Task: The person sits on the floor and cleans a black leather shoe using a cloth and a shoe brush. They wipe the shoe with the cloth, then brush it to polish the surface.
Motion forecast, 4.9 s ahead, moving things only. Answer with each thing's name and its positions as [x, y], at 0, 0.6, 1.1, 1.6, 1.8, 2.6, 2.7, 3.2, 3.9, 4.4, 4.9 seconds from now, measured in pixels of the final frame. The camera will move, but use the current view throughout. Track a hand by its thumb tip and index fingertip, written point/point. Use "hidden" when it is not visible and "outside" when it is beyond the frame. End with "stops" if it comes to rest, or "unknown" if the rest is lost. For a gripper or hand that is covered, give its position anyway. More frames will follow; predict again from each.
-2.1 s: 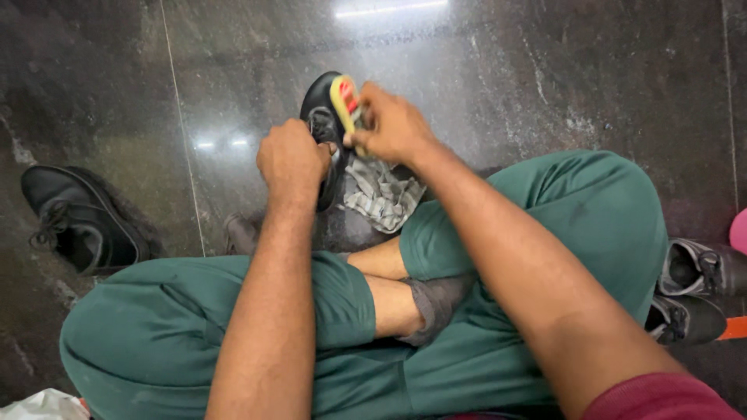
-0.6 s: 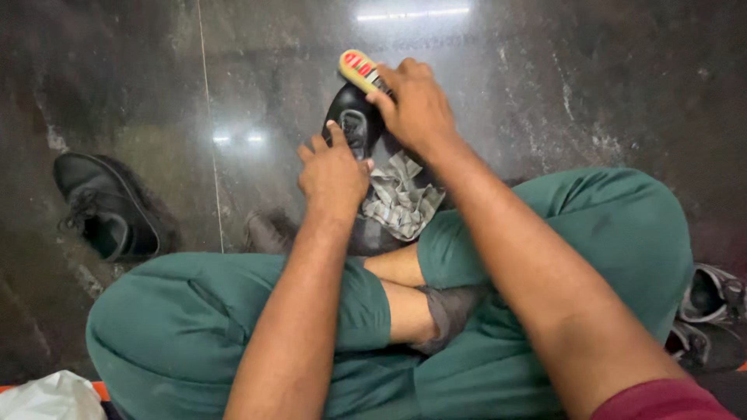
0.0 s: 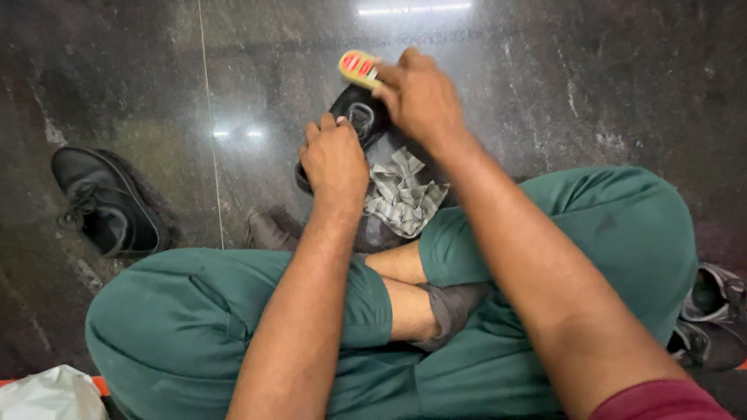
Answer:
black leather lace-up shoe: [348, 126] [332, 133] [332, 134] [337, 133] [340, 130] [344, 121] [344, 120] [343, 123] [344, 119] stops
yellow shoe brush with red and black label: [371, 75] [342, 94] [335, 101] [357, 87] [367, 90] [367, 86] [349, 106] [345, 119] [349, 101] [358, 113] [366, 111]
left hand: [345, 136]/[340, 128] [350, 141]/[337, 131] [349, 140]/[340, 133] [344, 141]/[337, 129] [343, 138]/[339, 125] [340, 126]/[327, 119] [338, 123]/[329, 120] [336, 128]/[330, 123] [337, 123]/[328, 118] [334, 124]/[323, 125] [339, 124]/[329, 125]
right hand: [375, 95]/[375, 67] [353, 106]/[348, 84] [344, 117]/[337, 96] [362, 101]/[360, 80] [371, 110]/[367, 69] [362, 113]/[373, 55] [355, 129]/[355, 75] [347, 143]/[348, 90] [348, 125]/[352, 76] [355, 132]/[363, 90] [361, 129]/[367, 95]

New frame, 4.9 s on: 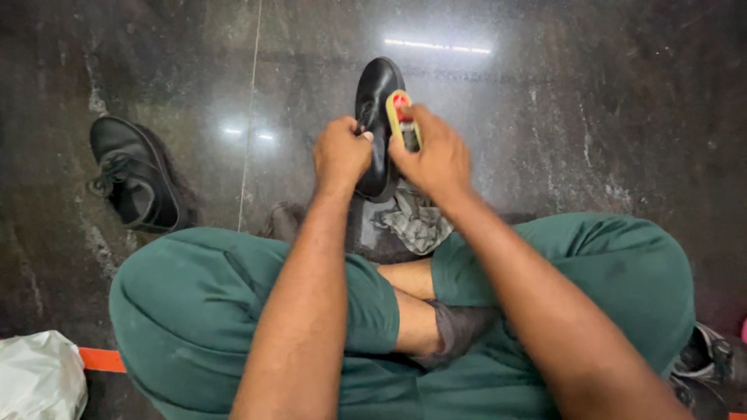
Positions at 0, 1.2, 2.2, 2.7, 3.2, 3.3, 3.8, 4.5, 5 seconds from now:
black leather lace-up shoe: [377, 126] [384, 120] [372, 106] [377, 108] stops
yellow shoe brush with red and black label: [404, 124] [418, 124] [406, 105] [411, 108] [409, 101] [406, 88] [420, 133] [423, 134] [414, 108]
left hand: [370, 133]/[360, 132] [379, 138]/[365, 112] [371, 115]/[358, 130] [376, 125]/[364, 134] [387, 131]/[365, 90] [392, 131]/[373, 92] [390, 130]/[374, 96] [389, 131]/[371, 104] [394, 129]/[377, 111]
right hand: [396, 139]/[407, 110] [411, 132]/[427, 104] [400, 124]/[413, 91] [406, 122]/[417, 90] [404, 122]/[410, 87] [400, 107]/[407, 69] [413, 148]/[419, 116] [417, 151]/[420, 117] [411, 130]/[412, 95]

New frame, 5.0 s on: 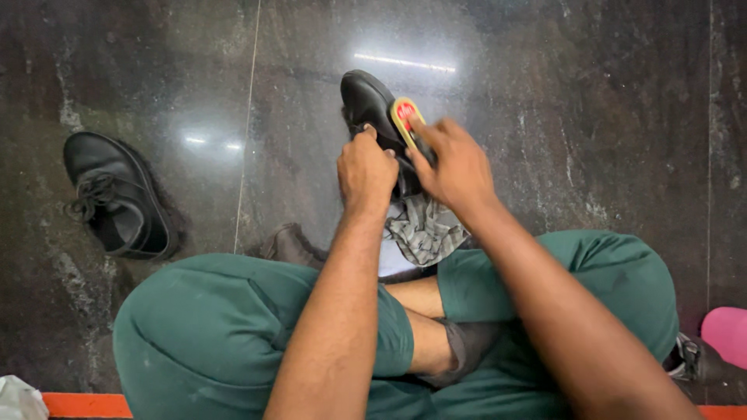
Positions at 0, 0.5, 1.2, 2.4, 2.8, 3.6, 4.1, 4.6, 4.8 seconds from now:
black leather lace-up shoe: [378, 128] [376, 132] [380, 126] [385, 110] [377, 112] [367, 111] [358, 110] [353, 110] [350, 108]
yellow shoe brush with red and black label: [416, 132] [399, 111] [432, 147] [431, 152] [416, 156] [407, 149] [400, 132] [390, 130] [389, 130]
left hand: [391, 150]/[373, 130] [394, 150]/[377, 133] [416, 172]/[358, 128] [398, 155]/[383, 120] [386, 162]/[382, 145] [367, 137]/[359, 144] [350, 140]/[344, 138] [345, 143]/[339, 138] [343, 142]/[336, 140]
right hand: [413, 153]/[414, 119] [400, 132]/[398, 96] [427, 162]/[433, 131] [424, 164]/[435, 139] [406, 166]/[417, 136] [399, 164]/[413, 128] [391, 147]/[402, 113] [383, 149]/[391, 115] [385, 150]/[390, 117]

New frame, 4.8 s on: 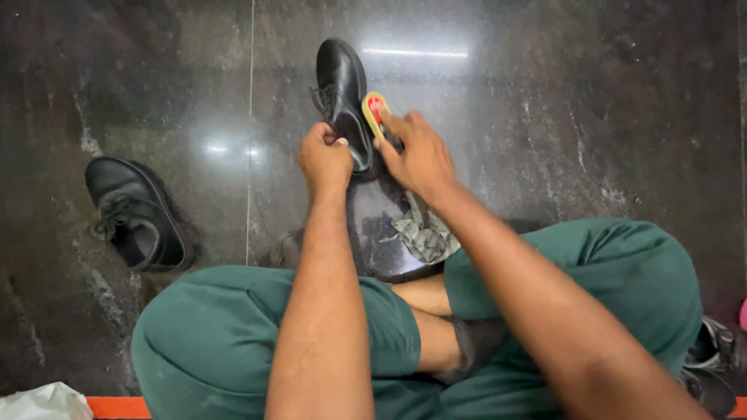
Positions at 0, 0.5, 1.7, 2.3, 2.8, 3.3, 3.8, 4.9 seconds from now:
black leather lace-up shoe: [347, 107] [347, 108] [354, 110] [354, 110] [356, 104] [363, 116] [356, 108] [336, 134]
yellow shoe brush with red and black label: [382, 126] [379, 118] [385, 160] [399, 163] [400, 150] [418, 131] [410, 137] [404, 141]
left hand: [342, 141]/[336, 139] [344, 142]/[337, 140] [360, 131]/[358, 135] [363, 147]/[366, 130] [377, 152]/[369, 146] [411, 147]/[398, 149] [393, 135]/[381, 139] [381, 136]/[366, 113]
right hand: [378, 146]/[382, 113] [374, 138]/[378, 105] [384, 173]/[395, 139] [392, 166]/[404, 143] [393, 161]/[405, 136] [418, 140]/[425, 113] [413, 148]/[420, 122] [401, 156]/[415, 122]

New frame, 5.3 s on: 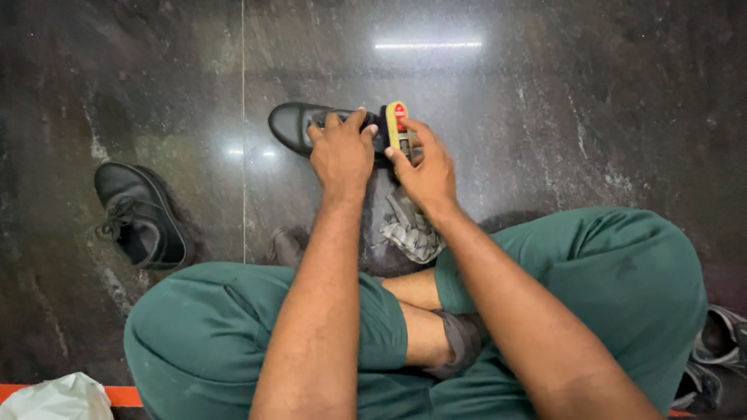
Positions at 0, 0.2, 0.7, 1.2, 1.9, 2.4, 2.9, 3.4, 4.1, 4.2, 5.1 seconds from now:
black leather lace-up shoe: [331, 131] [332, 132] [327, 132] [330, 130] [331, 131] [328, 130] [329, 133] [327, 134] [355, 161] [365, 165] [373, 169]
left hand: [374, 127]/[361, 109] [371, 127]/[361, 109] [366, 127]/[359, 110] [369, 128]/[361, 108] [370, 127]/[360, 106] [371, 131]/[358, 105] [379, 130]/[353, 116] [376, 134]/[364, 133] [377, 128]/[366, 128] [373, 128]/[362, 130] [363, 129]/[360, 127]

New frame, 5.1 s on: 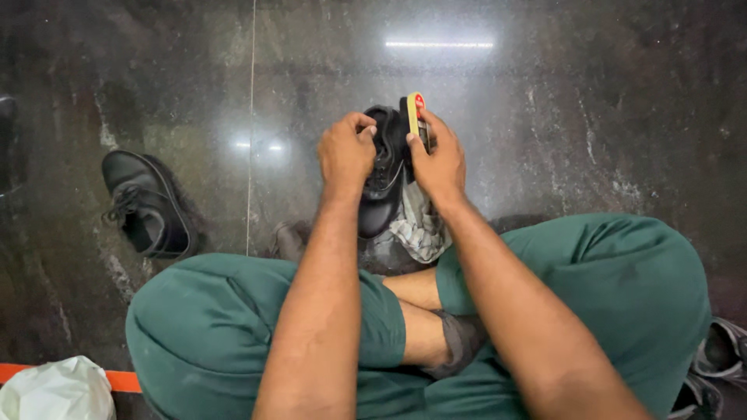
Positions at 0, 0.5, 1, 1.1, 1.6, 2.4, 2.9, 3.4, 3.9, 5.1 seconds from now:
black leather lace-up shoe: [379, 168] [376, 172] [373, 155] [374, 156] [372, 154] [372, 153] [372, 153] [370, 154] [371, 158] [365, 145]
yellow shoe brush with red and black label: [416, 127] [408, 138] [404, 138] [407, 140] [390, 126] [400, 131] [399, 131] [401, 139] [405, 145] [393, 138]
left hand: [371, 128]/[368, 125] [392, 159]/[377, 147] [371, 138]/[362, 136] [370, 135]/[361, 135] [370, 133]/[360, 132] [369, 133]/[360, 131] [370, 134]/[361, 132] [371, 134]/[363, 131] [365, 154]/[365, 139] [361, 140]/[353, 134]
right hand: [406, 135]/[417, 106] [405, 144]/[415, 115] [399, 154]/[405, 123] [398, 148]/[407, 114] [394, 143]/[401, 112] [398, 144]/[400, 125] [397, 144]/[402, 127] [398, 152]/[412, 131] [395, 158]/[407, 136] [390, 151]/[394, 125]

